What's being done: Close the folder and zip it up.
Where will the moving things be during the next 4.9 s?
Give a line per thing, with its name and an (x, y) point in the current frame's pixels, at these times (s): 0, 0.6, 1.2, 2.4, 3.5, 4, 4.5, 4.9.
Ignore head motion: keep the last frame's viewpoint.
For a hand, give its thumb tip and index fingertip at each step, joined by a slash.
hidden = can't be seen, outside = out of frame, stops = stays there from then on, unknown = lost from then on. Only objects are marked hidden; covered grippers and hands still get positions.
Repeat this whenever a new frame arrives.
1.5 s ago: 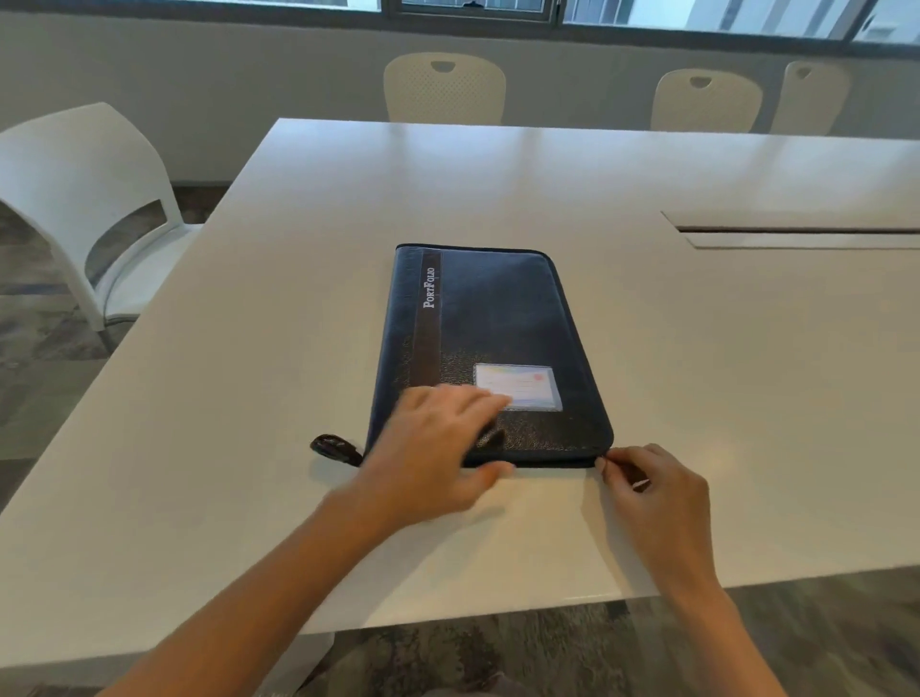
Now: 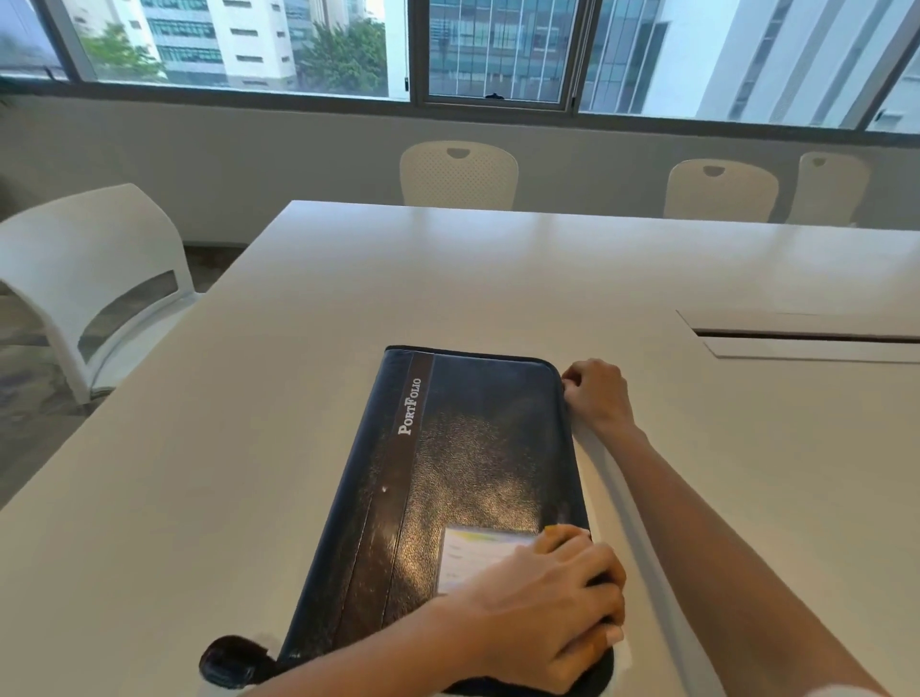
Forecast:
black zippered portfolio folder: (460, 496) (472, 488) (472, 484) (461, 477) (461, 489) (426, 494) (267, 472) (244, 459)
left hand: (618, 621)/(610, 608) (514, 356)/(504, 359) (511, 355)/(501, 347) (410, 368)/(388, 361) (372, 433)/(346, 443) (337, 468)/(304, 467) (179, 442)/(154, 445) (156, 440)/(135, 441)
right hand: (569, 379)/(563, 383) (562, 376)/(557, 375) (511, 351)/(508, 353) (386, 332)/(388, 336) (551, 468)/(575, 476) (507, 486)/(514, 482) (367, 469)/(371, 457) (341, 455)/(350, 435)

